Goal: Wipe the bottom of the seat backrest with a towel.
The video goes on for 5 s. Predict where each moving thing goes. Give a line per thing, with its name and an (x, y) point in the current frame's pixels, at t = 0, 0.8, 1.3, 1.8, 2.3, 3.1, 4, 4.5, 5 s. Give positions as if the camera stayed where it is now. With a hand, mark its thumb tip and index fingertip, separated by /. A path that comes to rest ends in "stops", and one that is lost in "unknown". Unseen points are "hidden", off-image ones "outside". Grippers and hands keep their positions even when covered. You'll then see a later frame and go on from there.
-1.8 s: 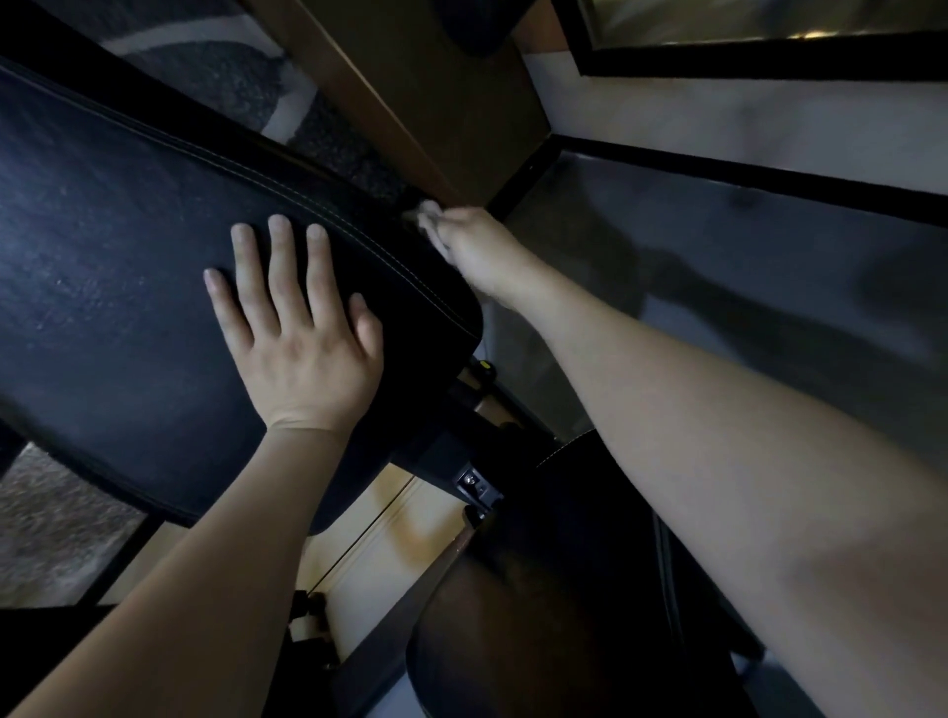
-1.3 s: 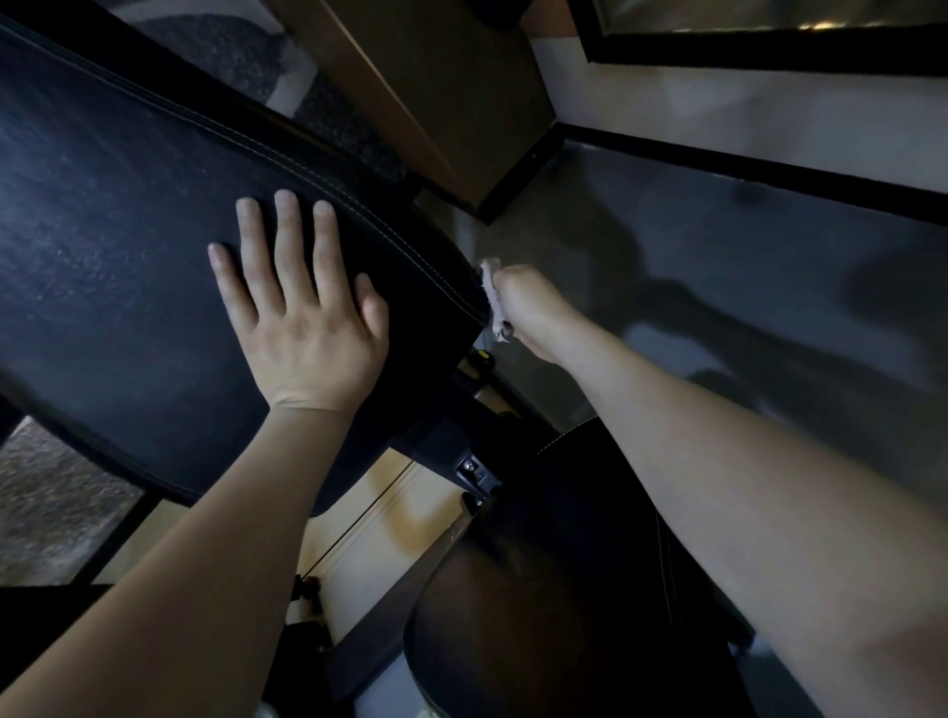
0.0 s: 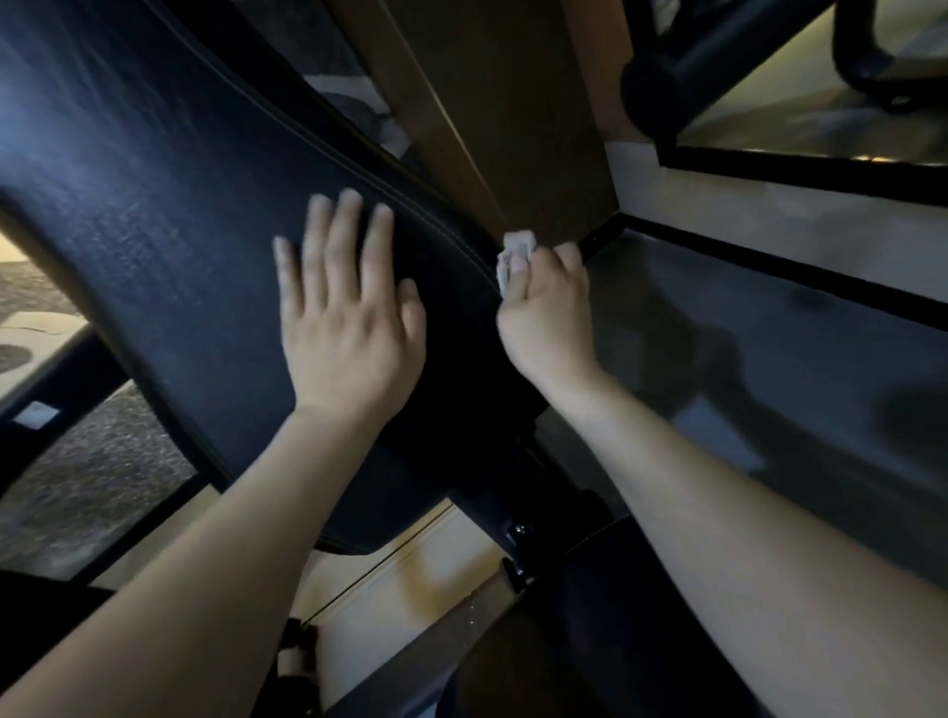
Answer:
small light grey towel: (514, 255) (435, 193) (409, 168) (337, 127) (383, 148) (341, 92) (412, 149) (500, 222) (345, 95)
left hand: (399, 281)/(367, 210) (298, 161)/(246, 78) (253, 108)/(179, 12) (266, 129)/(204, 34) (263, 129)/(209, 45) (272, 139)/(221, 50) stops
right hand: (520, 264)/(518, 284) (438, 194)/(451, 226) (427, 167)/(426, 196) (351, 130)/(364, 149) (400, 150)/(398, 171) (345, 91)/(329, 111) (419, 134)/(417, 146) (506, 214)/(506, 224) (351, 90)/(337, 122)

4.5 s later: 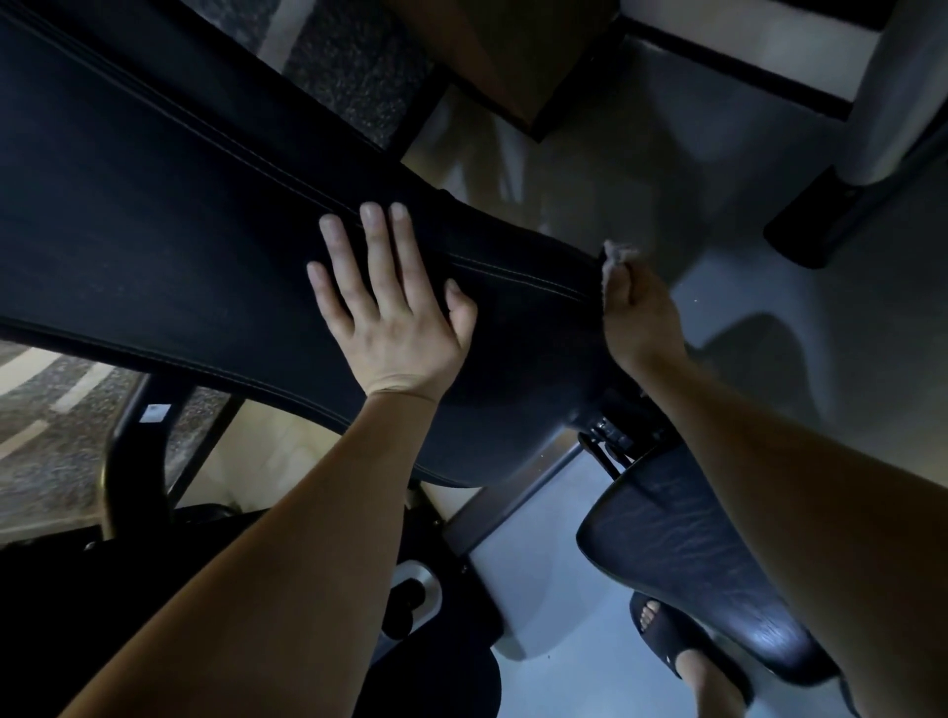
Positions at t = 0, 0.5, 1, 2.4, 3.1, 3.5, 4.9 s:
small light grey towel: (612, 264) (470, 188) (628, 269) (349, 174) (179, 70) (189, 74) outside
left hand: (438, 276)/(379, 214) (439, 275)/(380, 213) (437, 276)/(381, 213) (289, 272)/(34, 80) (279, 264)/(29, 88) (282, 260)/(0, 73) (177, 266)/outside
right hand: (624, 268)/(611, 255) (482, 190)/(462, 210) (634, 272)/(619, 270) (371, 163)/(370, 140) (173, 44)/(208, 63) (187, 50)/(221, 87) outside

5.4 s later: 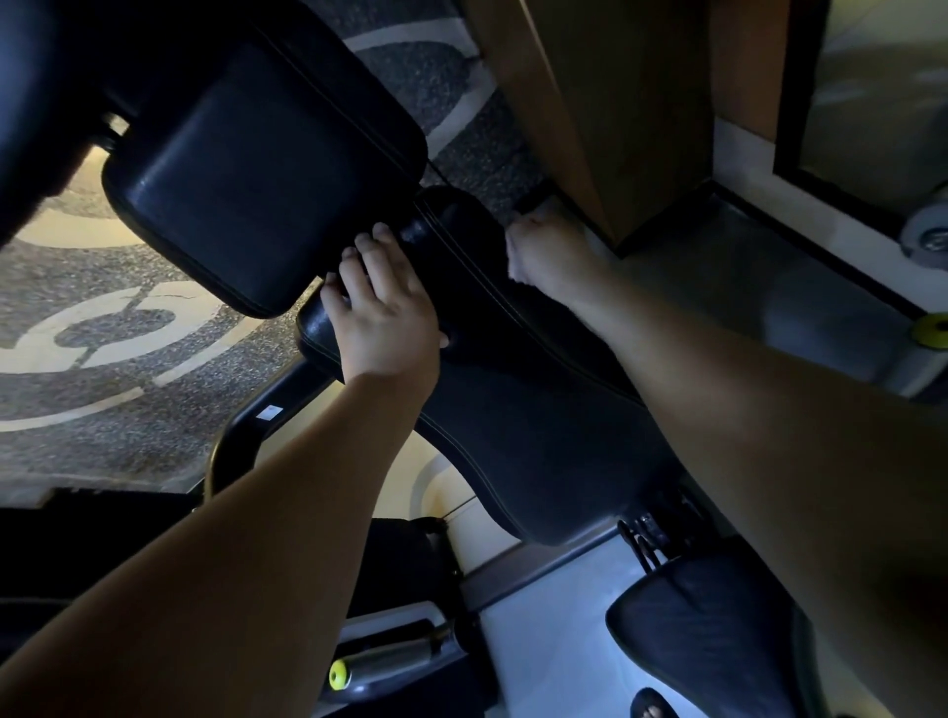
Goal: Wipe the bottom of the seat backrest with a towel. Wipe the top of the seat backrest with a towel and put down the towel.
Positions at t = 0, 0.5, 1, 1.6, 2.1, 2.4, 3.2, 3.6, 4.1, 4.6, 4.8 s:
small light grey towel: (512, 252) (473, 201) (538, 285) (569, 309) (635, 366) (650, 378) (507, 450) (458, 454) (338, 286) (443, 375) (386, 258)
right hand: (517, 224)/(514, 240) (494, 193)/(491, 187) (548, 290)/(539, 284) (569, 314)/(559, 311) (640, 375)/(633, 370) (656, 399)/(656, 388) (517, 440)/(494, 437) (451, 421)/(455, 404) (345, 287)/(331, 263) (467, 376)/(448, 382) (415, 267)/(382, 252)

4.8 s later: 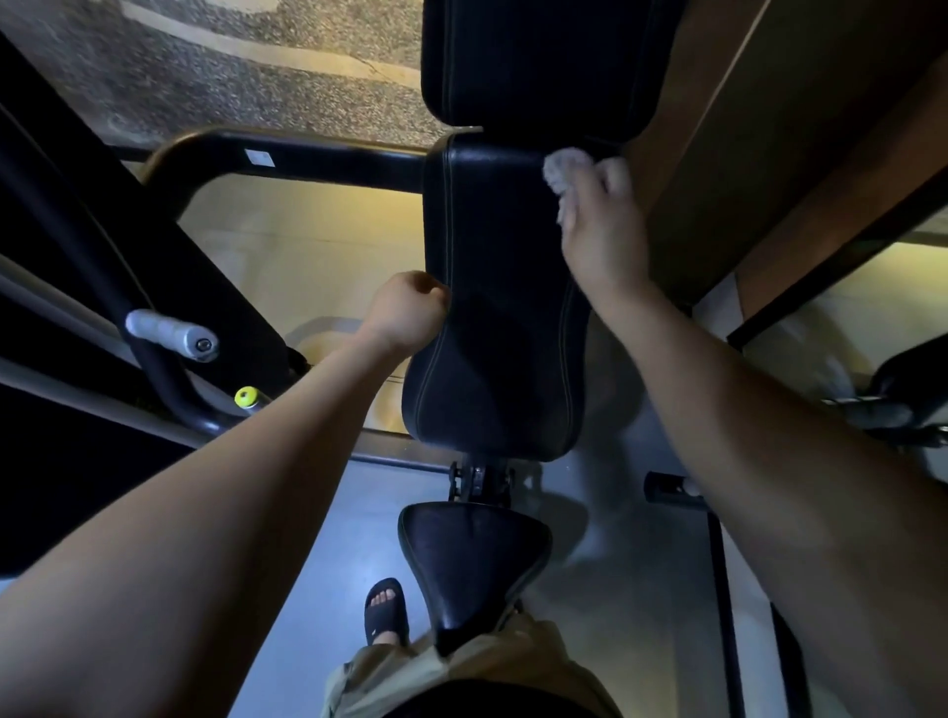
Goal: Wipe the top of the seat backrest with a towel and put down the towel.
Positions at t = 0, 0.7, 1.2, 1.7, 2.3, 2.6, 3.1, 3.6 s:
small light grey towel: (564, 175) (440, 182) (406, 356) (358, 463) (226, 503) (198, 473) (235, 445) (236, 440)
left hand: (438, 291)/(444, 297) (348, 303)/(365, 305) (323, 361)/(336, 341) (324, 431)/(319, 471) (179, 502)/(177, 516) (147, 433)/(153, 449) (199, 424)/(216, 410) (190, 451)/(216, 429)
right hand: (577, 199)/(564, 168) (439, 212)/(436, 209) (434, 349)/(406, 328) (380, 409)/(368, 423) (231, 460)/(246, 476) (246, 439)/(231, 447) (255, 459)/(262, 451) (269, 478)/(259, 475)

